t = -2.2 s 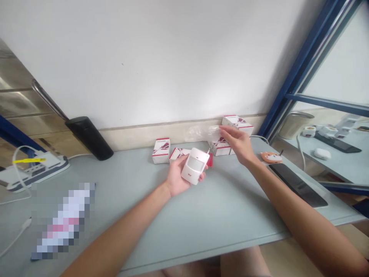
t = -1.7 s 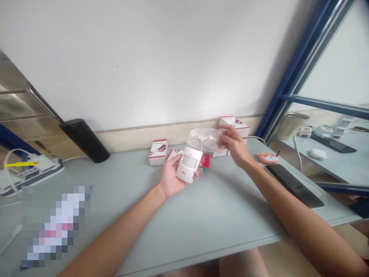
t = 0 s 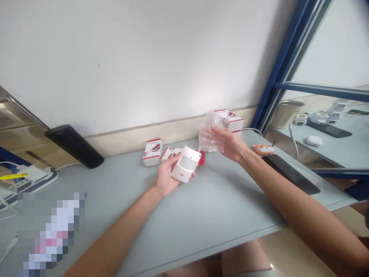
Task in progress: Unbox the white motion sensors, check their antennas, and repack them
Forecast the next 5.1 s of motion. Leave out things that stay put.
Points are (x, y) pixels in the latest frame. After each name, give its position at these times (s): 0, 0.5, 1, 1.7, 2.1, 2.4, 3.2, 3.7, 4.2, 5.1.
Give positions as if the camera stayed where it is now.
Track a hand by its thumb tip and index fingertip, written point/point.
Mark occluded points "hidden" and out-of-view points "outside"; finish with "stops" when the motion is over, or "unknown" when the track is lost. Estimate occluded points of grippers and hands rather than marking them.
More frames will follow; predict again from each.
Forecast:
white motion sensor: (186, 164) (192, 160) (192, 158) (183, 160) (186, 154) (187, 149) stops
clear plastic bag: (211, 132) (206, 137) (205, 135) (191, 138) (194, 131) (190, 132) (187, 132) (185, 137) (185, 140) (186, 144)
left hand: (182, 154)/(192, 156) (194, 160)/(195, 151) (191, 159)/(189, 147) (178, 150)/(179, 146) (178, 149)/(183, 144) (179, 149)/(179, 140) (179, 152)/(180, 151) (181, 152)/(181, 147) (182, 152)/(180, 143) (187, 156)/(186, 153)
right hand: (210, 128)/(208, 127) (207, 128)/(200, 132) (201, 136)/(202, 126) (191, 148)/(193, 132) (191, 154)/(196, 132) (193, 154)/(196, 132) (190, 155)/(194, 127) (189, 157)/(184, 143) (191, 151)/(188, 142) (192, 153)/(189, 147)

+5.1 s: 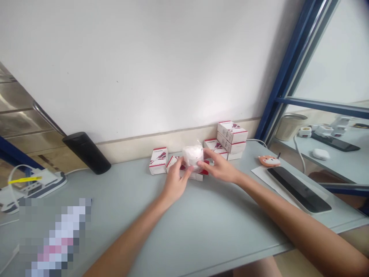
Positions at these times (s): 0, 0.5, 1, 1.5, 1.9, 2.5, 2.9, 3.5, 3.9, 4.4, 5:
white motion sensor: (193, 156) (194, 154) (196, 157) (194, 158) (187, 153) (186, 155) (192, 152) (192, 159) (194, 161) (195, 155) (187, 166)
clear plastic bag: (193, 153) (194, 152) (196, 155) (194, 156) (187, 153) (185, 155) (192, 152) (192, 159) (194, 161) (194, 155) (187, 165)
left hand: (193, 165)/(192, 162) (191, 165)/(191, 163) (197, 171)/(193, 162) (197, 170)/(191, 162) (189, 158)/(185, 155) (193, 161)/(191, 154) (191, 163)/(173, 144) (185, 157)/(183, 157) (184, 156)/(194, 159) (183, 153)/(188, 165) (175, 151)/(187, 164)
right hand: (198, 162)/(196, 156) (198, 162)/(196, 156) (200, 165)/(201, 160) (196, 176)/(196, 164) (197, 161)/(195, 150) (197, 160)/(197, 154) (206, 155)/(207, 151) (206, 150)/(211, 156) (205, 151)/(209, 157) (208, 149)/(210, 155) (195, 181)/(192, 151)

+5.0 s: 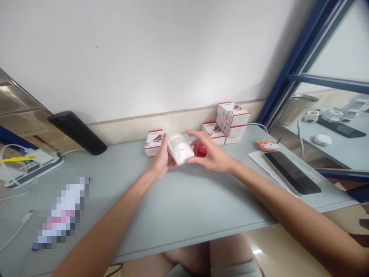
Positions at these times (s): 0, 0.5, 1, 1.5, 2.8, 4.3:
white motion sensor: (180, 148) (197, 132) (208, 123) (203, 129) (204, 121) hidden
clear plastic bag: (180, 148) (197, 129) (208, 120) (203, 128) (206, 117) hidden
red and white sensor box: (193, 152) (193, 152) (188, 150) (187, 152) (186, 151) (184, 158)
left hand: (168, 134)/(181, 147) (187, 152)/(187, 141) (190, 156)/(188, 140) (192, 156)/(189, 140) (179, 150)/(185, 148) (186, 156)/(183, 146)
right hand: (188, 163)/(186, 134) (193, 148)/(193, 127) (201, 141)/(205, 116) (202, 139)/(204, 117) (200, 144)/(209, 117) (194, 149)/(194, 145)

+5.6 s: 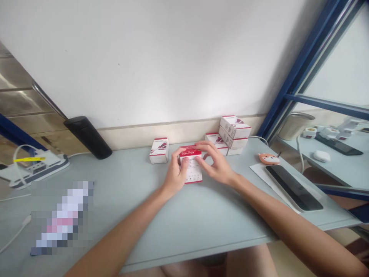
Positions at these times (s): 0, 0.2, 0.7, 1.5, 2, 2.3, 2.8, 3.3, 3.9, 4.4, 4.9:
red and white sensor box: (191, 165) (191, 165) (188, 167) (182, 165) (181, 162) (191, 150) (190, 134) (178, 151) (176, 142) stops
red and white sensor box: (216, 142) (216, 142) (216, 142) (216, 142) (216, 142) (216, 142) (216, 142) (216, 142) (213, 142) (204, 145) (199, 153)
left hand: (186, 160)/(184, 150) (185, 158)/(184, 148) (186, 156)/(185, 147) (186, 158)/(186, 147) (186, 160)/(185, 149) (184, 161)/(183, 150) (167, 151)/(168, 145) (169, 153)/(169, 146) (171, 159)/(173, 148) (167, 158)/(171, 149) (183, 155)/(178, 144)
right hand: (197, 159)/(193, 151) (197, 158)/(193, 149) (196, 157)/(194, 146) (197, 157)/(194, 147) (198, 158)/(194, 148) (198, 158)/(194, 148) (191, 165)/(193, 150) (187, 165)/(178, 157) (210, 153)/(202, 145) (207, 155)/(203, 145) (211, 143)/(204, 149)

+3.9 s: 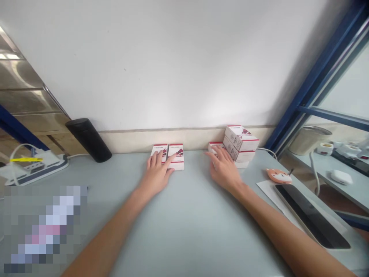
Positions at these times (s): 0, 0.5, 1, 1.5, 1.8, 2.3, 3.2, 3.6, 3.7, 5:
red and white sensor box: (217, 152) (207, 154) (202, 164) (203, 167) (205, 164) (186, 155) (191, 169) stops
small white mounting bracket: hidden hidden hidden hidden hidden hidden (200, 168) (213, 153) (211, 166) (212, 164)
left hand: (171, 167)/(174, 155) (167, 166)/(172, 156) (184, 165)/(179, 152) (171, 157)/(175, 156) (175, 165)/(183, 160) (189, 173)/(181, 155) (189, 175)/(188, 174) (188, 173)/(187, 167) (187, 173)/(189, 164) (190, 174)/(196, 166)
right hand: (213, 163)/(205, 154) (210, 165)/(206, 154) (215, 154)/(208, 159) (216, 154)/(208, 159) (216, 155)/(209, 159) (206, 166)/(206, 152) (206, 169)/(201, 164) (218, 155)/(215, 154) (214, 163)/(211, 161) (214, 159)/(216, 162)

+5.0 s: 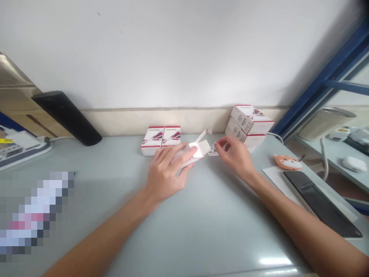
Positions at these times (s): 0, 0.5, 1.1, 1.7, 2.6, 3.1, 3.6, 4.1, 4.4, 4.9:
red and white sensor box: (187, 154) (189, 156) (192, 160) (192, 157) (192, 156) (192, 156) (190, 156) (185, 159) (190, 162) (194, 159)
left hand: (189, 161)/(196, 152) (189, 162)/(197, 154) (190, 164)/(201, 159) (191, 162)/(200, 154) (189, 162)/(200, 154) (190, 162)/(200, 154) (189, 161)/(199, 152) (188, 164)/(197, 157) (189, 166)/(201, 162) (190, 161)/(202, 147)
right hand: (217, 145)/(219, 148) (213, 150)/(219, 156) (203, 159)/(201, 160) (207, 152)/(206, 155) (335, 209)/(317, 196) (326, 182)/(320, 178) (297, 190)/(318, 171) (201, 161)/(198, 163) (208, 166)/(207, 172) (229, 142)/(220, 149)

